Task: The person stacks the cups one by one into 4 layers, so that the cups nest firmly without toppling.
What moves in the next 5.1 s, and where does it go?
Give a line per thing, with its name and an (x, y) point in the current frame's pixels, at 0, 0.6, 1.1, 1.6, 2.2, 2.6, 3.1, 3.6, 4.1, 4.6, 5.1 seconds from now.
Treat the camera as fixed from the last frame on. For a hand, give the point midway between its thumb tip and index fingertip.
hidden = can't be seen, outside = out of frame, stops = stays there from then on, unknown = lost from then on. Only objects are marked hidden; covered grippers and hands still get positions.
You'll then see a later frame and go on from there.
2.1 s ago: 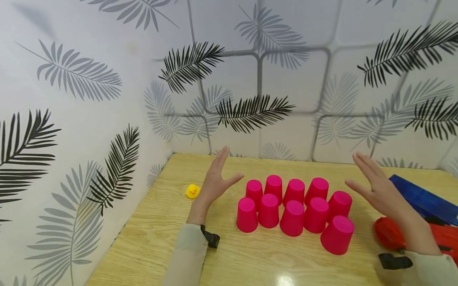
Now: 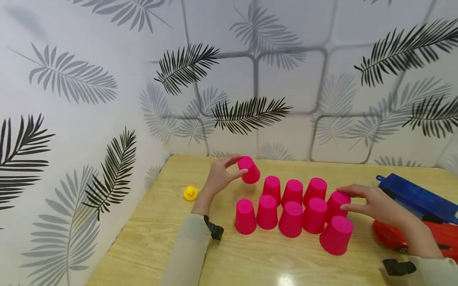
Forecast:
pink plastic cup: (248, 170) (262, 168) (269, 172) stops
pink plastic cup: (338, 204) (338, 204) (338, 204) (340, 207) (343, 206) (350, 182) (324, 162) (297, 166) (288, 173) stops
left hand: (245, 162) (257, 161) (264, 166) (269, 163) (266, 161) (249, 164) (243, 194) (244, 207) stops
right hand: (330, 195) (332, 197) (333, 196) (333, 196) (338, 194) (349, 176) (326, 158) (299, 160) (287, 167) (283, 165) (286, 162)

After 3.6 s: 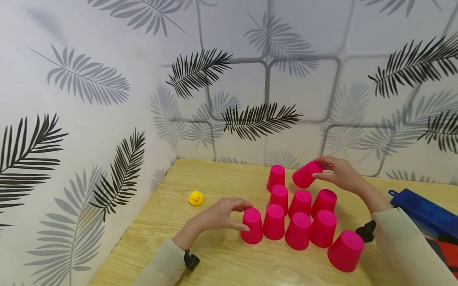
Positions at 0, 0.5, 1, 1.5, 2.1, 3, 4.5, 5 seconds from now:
pink plastic cup: (307, 174) (297, 180) (295, 180) (299, 183) stops
pink plastic cup: (251, 226) (252, 227) (252, 227) (251, 227) (248, 210) (280, 166) (316, 180) (316, 182)
left hand: (251, 213) (253, 214) (252, 214) (251, 214) (247, 199) (276, 161) (315, 173) (314, 176)
right hand: (308, 168) (295, 174) (292, 172) (294, 170) (328, 179) (345, 227) (343, 233) (343, 233)

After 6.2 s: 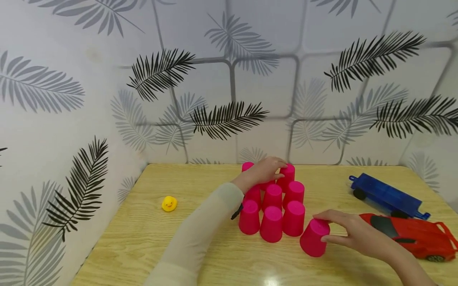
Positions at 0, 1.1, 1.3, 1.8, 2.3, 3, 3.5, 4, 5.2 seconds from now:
pink plastic cup: (252, 194) (252, 194) (252, 194) (252, 194) (252, 193) (243, 168) (254, 152) (256, 155) (257, 155)
pink plastic cup: (293, 218) (293, 218) (293, 218) (293, 218) (293, 218) (293, 218) (293, 218) (293, 218) (320, 203)
pink plastic cup: (315, 238) (318, 171) (313, 175) (305, 178) stops
left hand: (282, 169) (248, 181) (250, 185) (249, 186) (249, 186) (239, 162) (249, 146) (254, 147) (243, 146)
right hand: (311, 222) (317, 167) (311, 168) (301, 169) (300, 169) (307, 177) (298, 201) (290, 205) (318, 193)

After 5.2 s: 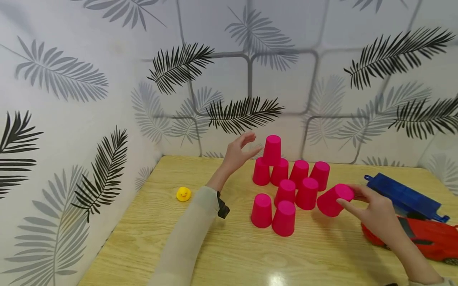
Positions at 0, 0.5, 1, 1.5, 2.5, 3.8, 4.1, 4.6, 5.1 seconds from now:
pink plastic cup: (261, 211) (261, 211) (261, 211) (261, 211) (260, 211) (273, 148) (289, 141) (296, 149) (295, 153)
pink plastic cup: (335, 200) (343, 168) (329, 156) (322, 155) (314, 153) stops
left hand: (257, 141) (250, 160) (257, 187) (258, 196) (258, 197) (262, 143) (280, 135) (293, 145) (294, 148)
right hand: (333, 190) (344, 164) (329, 153) (322, 150) (310, 145) (317, 175) (308, 181) stops

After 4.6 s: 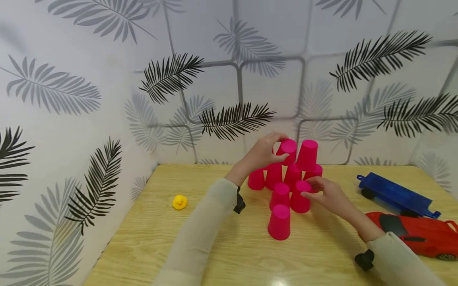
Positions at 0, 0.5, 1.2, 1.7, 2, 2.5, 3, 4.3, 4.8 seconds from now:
pink plastic cup: (301, 197) (301, 197) (301, 197) (302, 197) (303, 199) (316, 191) (332, 158) (301, 129) (299, 129)
left hand: (284, 148) (286, 151) (285, 149) (283, 146) (283, 146) (274, 139) (266, 172) (276, 209) (276, 208)
right hand: (299, 185) (299, 185) (299, 186) (300, 186) (301, 188) (315, 181) (336, 154) (301, 121) (297, 121)

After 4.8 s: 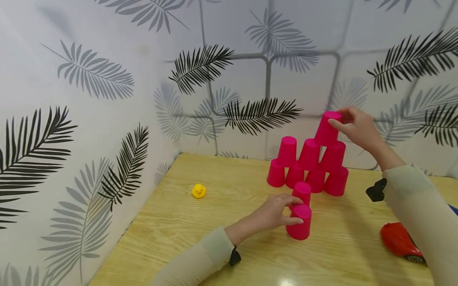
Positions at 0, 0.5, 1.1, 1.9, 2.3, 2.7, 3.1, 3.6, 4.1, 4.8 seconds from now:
pink plastic cup: (301, 192) (301, 192) (301, 192) (301, 192) (301, 192) (301, 192) (306, 199) (311, 192) (336, 154) (345, 102)
pink plastic cup: (299, 222) (297, 222) (278, 172) (297, 126) (300, 128) stops
left hand: (297, 208) (295, 208) (274, 164) (293, 120) (298, 120) (299, 118) (298, 120) (284, 133) (275, 158) (276, 164)
right hand: (326, 120) (336, 120) (341, 147) (301, 185) (299, 189) (300, 190) (300, 191) (307, 185) (334, 150) (344, 104)

